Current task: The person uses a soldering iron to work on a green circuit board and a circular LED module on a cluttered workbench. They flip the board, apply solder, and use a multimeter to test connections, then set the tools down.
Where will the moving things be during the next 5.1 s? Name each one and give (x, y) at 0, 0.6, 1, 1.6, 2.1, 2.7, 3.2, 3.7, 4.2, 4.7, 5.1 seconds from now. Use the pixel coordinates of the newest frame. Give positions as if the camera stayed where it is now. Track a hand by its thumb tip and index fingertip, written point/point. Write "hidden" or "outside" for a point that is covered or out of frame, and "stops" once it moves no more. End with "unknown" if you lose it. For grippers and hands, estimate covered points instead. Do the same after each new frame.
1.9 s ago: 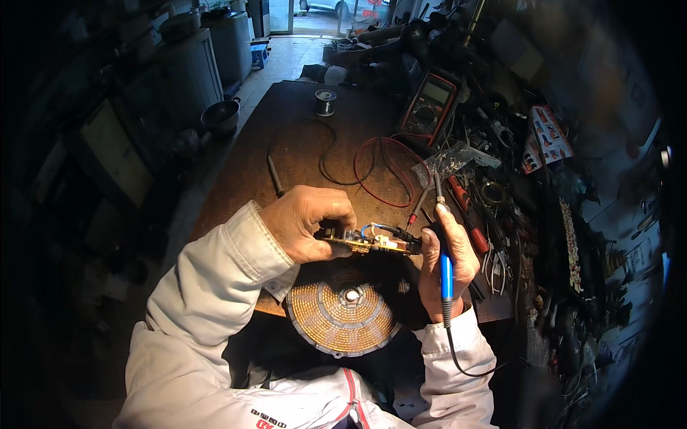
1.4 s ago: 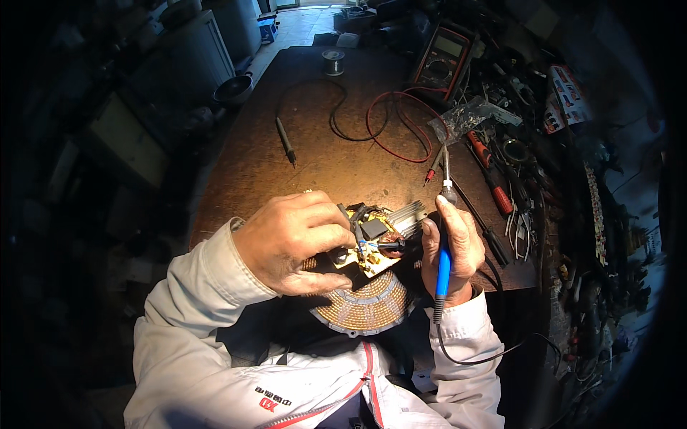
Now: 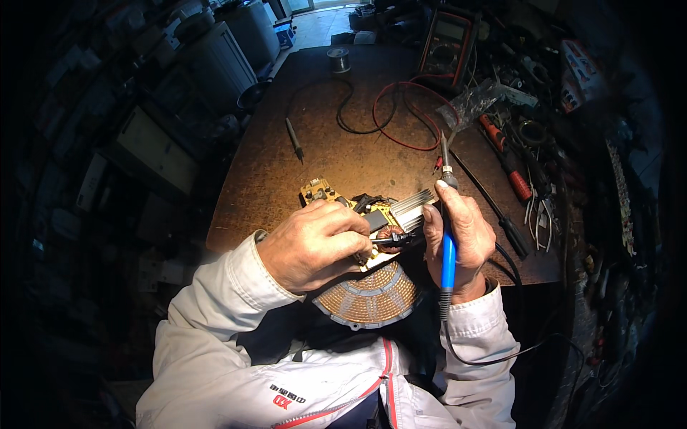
green and yellow circuit board: (365, 223) (368, 228) (374, 227) (378, 230) (376, 218) (393, 194) (388, 187) (394, 187) stops
blue-handled soldering iron: (448, 220) (449, 221) (448, 218) (465, 217) (370, 323) (459, 289) (544, 198) (497, 121) stops
round copper coil disc: (365, 287) (365, 287) (365, 287) (365, 287) (371, 269) (411, 233) (420, 210) (416, 217) stops
left hand: (359, 269)/(367, 251) (361, 280)/(366, 229) (363, 258)/(373, 217) (382, 244)/(385, 213) (392, 223)/(399, 199) (410, 189)/(409, 173) (399, 148)/(399, 142) (393, 151)/(377, 159) (392, 152)/(381, 158) (394, 153)/(383, 156) (389, 167)/(390, 159)
right hand: (422, 206)/(440, 181) (428, 204)/(443, 181) (427, 203)/(440, 181) (441, 211)/(463, 182) (339, 332)/(344, 330) (441, 288)/(442, 282) (523, 197)/(543, 169) (516, 102)/(483, 99) (532, 105)/(489, 98) (522, 104)/(487, 100) (518, 104)/(484, 100)

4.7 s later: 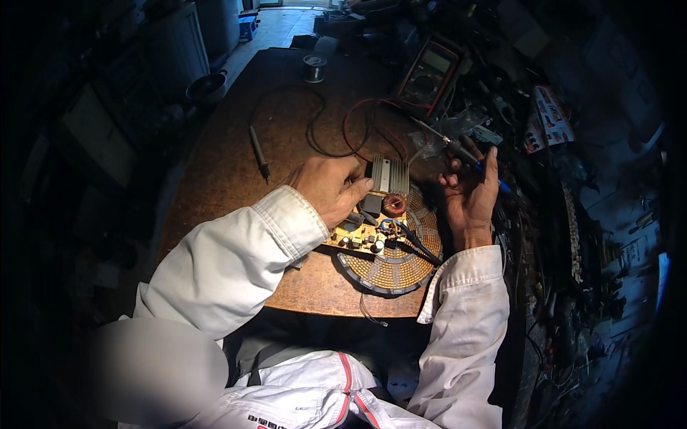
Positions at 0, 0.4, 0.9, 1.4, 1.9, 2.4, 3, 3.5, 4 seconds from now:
green and yellow circuit board: (367, 217) (369, 219) (377, 221) (381, 221) (382, 221) (378, 220) (378, 221) (387, 219) (388, 219)
left hand: (368, 182)/(354, 183) (363, 198)/(364, 189) (366, 227)/(374, 215) (368, 231)/(376, 218) (367, 233)/(376, 220) (365, 238)/(372, 208) (365, 254)/(385, 212) (365, 253)/(378, 219) (366, 252)/(377, 221)

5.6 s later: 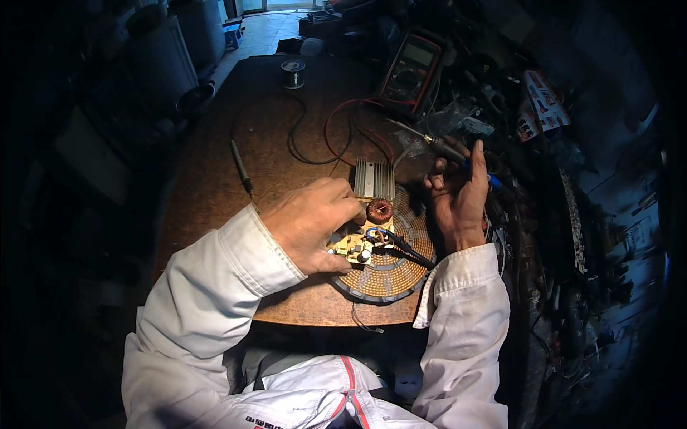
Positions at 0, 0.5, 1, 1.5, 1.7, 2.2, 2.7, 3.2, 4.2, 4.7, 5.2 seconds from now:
green and yellow circuit board: (362, 227) (360, 228) (360, 229) (360, 229) (359, 230) (361, 230) (366, 215) (350, 173) (323, 175) (311, 175) (310, 175)
blue-handled soldering iron: (458, 159) (456, 159) (456, 157) (457, 158) (457, 159) (459, 160) (491, 163) (550, 289) (453, 152) (435, 155) (435, 158)
left hand: (348, 264)/(360, 219) (343, 266)/(357, 220) (346, 263)/(358, 218) (347, 260)/(359, 217) (349, 261)/(360, 216) (347, 260)/(363, 222) (353, 249)/(365, 209) (356, 193)/(346, 162) (295, 164)/(310, 165) (284, 162)/(302, 158) (281, 164)/(297, 155)
right hand: (484, 144)/(445, 139) (482, 142)/(440, 138) (482, 142)/(441, 138) (483, 142)/(442, 137) (483, 143)/(443, 136) (484, 143)/(445, 137) (516, 151)/(477, 141) (584, 285)/(552, 267) (475, 134)/(439, 131) (449, 136)/(428, 142) (444, 136)/(425, 145)

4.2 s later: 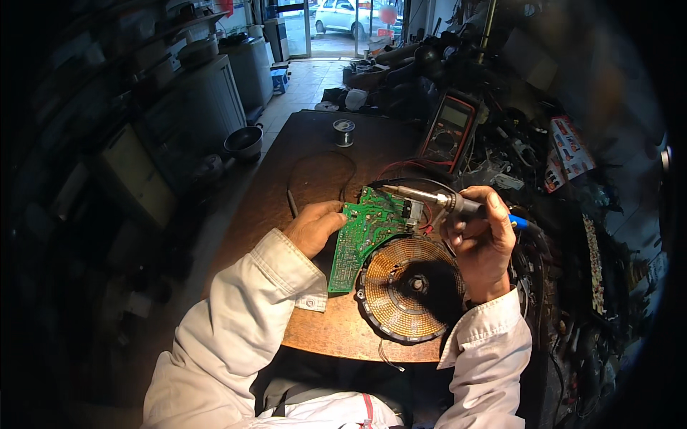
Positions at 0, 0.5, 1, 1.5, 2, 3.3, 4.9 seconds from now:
green and yellow circuit board: (367, 227) (356, 226) (355, 226) (357, 226) (358, 226) (351, 199) (361, 218)
blue-handled soldering iron: (478, 210) (465, 211) (465, 214) (460, 215) (457, 217) hidden hidden
left hand: (343, 216)/(356, 217) (334, 213)/(349, 210) (330, 215)/(345, 208) (332, 215)/(348, 209) (335, 214)/(349, 212) (333, 180)/(345, 183) (339, 205)/(348, 199)
right hand: (496, 194)/(467, 192) (477, 194)/(459, 200) (472, 195)/(457, 203) (468, 196)/(452, 206) (463, 199)/(448, 207) unknown

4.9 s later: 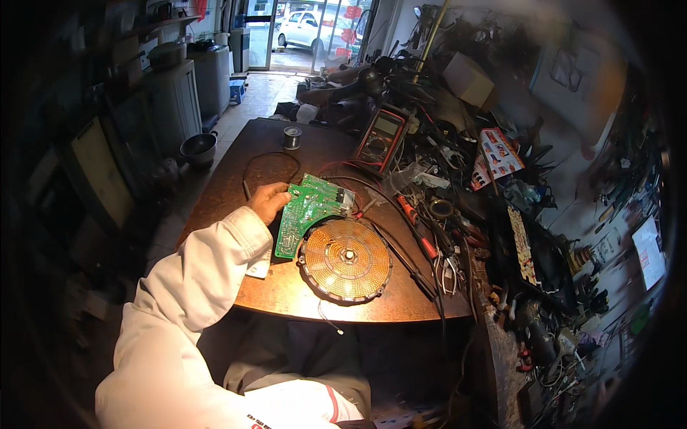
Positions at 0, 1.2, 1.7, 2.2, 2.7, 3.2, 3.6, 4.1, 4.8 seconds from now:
red multimeter probe: (366, 207) (366, 207) (366, 207) (366, 207) (371, 204) (375, 202) (408, 146) (400, 145) (362, 201)
black multimeter probe: (247, 190) (247, 190) (247, 190) (247, 190) (247, 190) (247, 190) (247, 190) (247, 190) (240, 178)
left hand: (288, 195)/(296, 192) (296, 209)/(302, 205) (300, 206)/(304, 207) (297, 209)/(302, 207) (315, 229)/(315, 206) (313, 219)/(309, 204) (313, 219)/(310, 207) (298, 205)/(295, 204) (263, 196)/(245, 197)
right hand: (605, 359)/(611, 358) (378, 147)/(394, 151) (378, 158)/(385, 149) (387, 156)/(381, 153) (385, 154)/(385, 147) (378, 196)/(393, 195) (414, 149)/(422, 153) (421, 147)/(422, 147) (382, 173)/(364, 195)

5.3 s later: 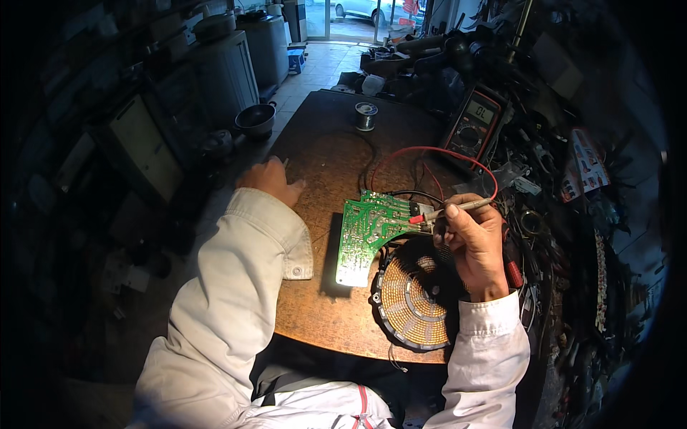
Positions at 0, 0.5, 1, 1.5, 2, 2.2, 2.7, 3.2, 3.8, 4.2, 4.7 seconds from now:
red multimeter probe: (448, 211) (438, 211) (444, 202) (421, 189) (418, 190) (415, 191) (410, 196) stops
black multimeter probe: (283, 169) (298, 170) (336, 172) (334, 175) stops
left hand: (298, 184)/(274, 173) (299, 175)/(288, 176) (340, 169)/(338, 167) (350, 186)/(339, 175) (350, 190)/(342, 176) stops
right hand: (451, 208)/(447, 202) (435, 210)/(433, 203) (432, 200)/(428, 197) (410, 187)/(406, 199) (403, 190)/(401, 207) (401, 192)/(399, 207) (393, 198)/(393, 203) stops

